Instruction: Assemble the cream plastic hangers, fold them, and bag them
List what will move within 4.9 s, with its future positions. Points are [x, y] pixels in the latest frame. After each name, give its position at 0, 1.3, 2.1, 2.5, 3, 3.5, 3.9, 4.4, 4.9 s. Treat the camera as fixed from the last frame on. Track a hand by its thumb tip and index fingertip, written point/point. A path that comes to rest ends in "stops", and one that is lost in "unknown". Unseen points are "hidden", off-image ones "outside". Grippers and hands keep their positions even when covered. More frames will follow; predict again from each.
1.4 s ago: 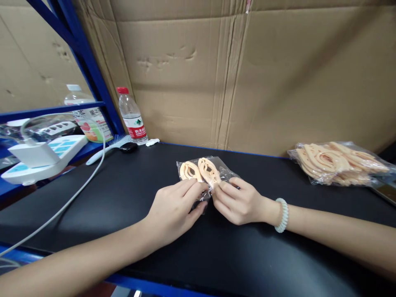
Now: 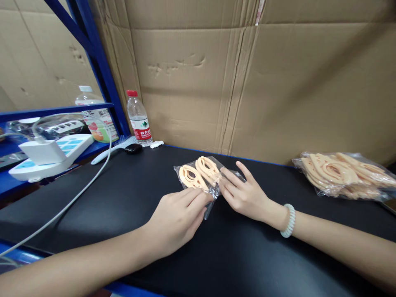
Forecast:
small clear bag of folded cream hangers: [203, 178] [213, 184] [214, 183] [211, 181] [213, 183] [215, 178] stops
left hand: [202, 206]/[210, 205] [197, 204]/[197, 206] [193, 197]/[201, 196] [189, 197]/[190, 200] [194, 200]/[192, 202] [196, 193]/[199, 194] [193, 212]/[201, 212] [207, 202]/[213, 199] [207, 208]/[217, 202]
right hand: [226, 188]/[221, 187] [239, 180]/[238, 183] [238, 188]/[237, 193] [240, 186]/[235, 188] [242, 197]/[239, 196] [237, 183]/[239, 190] [248, 192]/[244, 195] [229, 198]/[230, 201] [227, 188]/[224, 195]

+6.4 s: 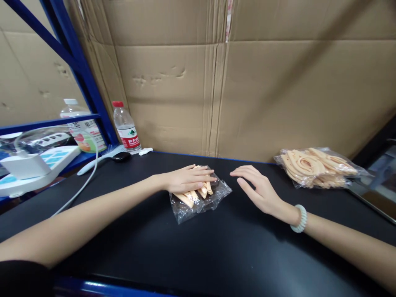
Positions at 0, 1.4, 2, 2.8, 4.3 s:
small clear bag of folded cream hangers: [197, 191] [156, 158] stops
left hand: [205, 186]/[217, 181] [168, 164]/[171, 156] [192, 184]/[198, 168] [211, 215]/[221, 202] [197, 195]/[203, 179]
right hand: [240, 180]/[232, 178] [252, 187]/[245, 189] [252, 185]/[245, 188] [251, 191]/[244, 190] [255, 183]/[251, 173]

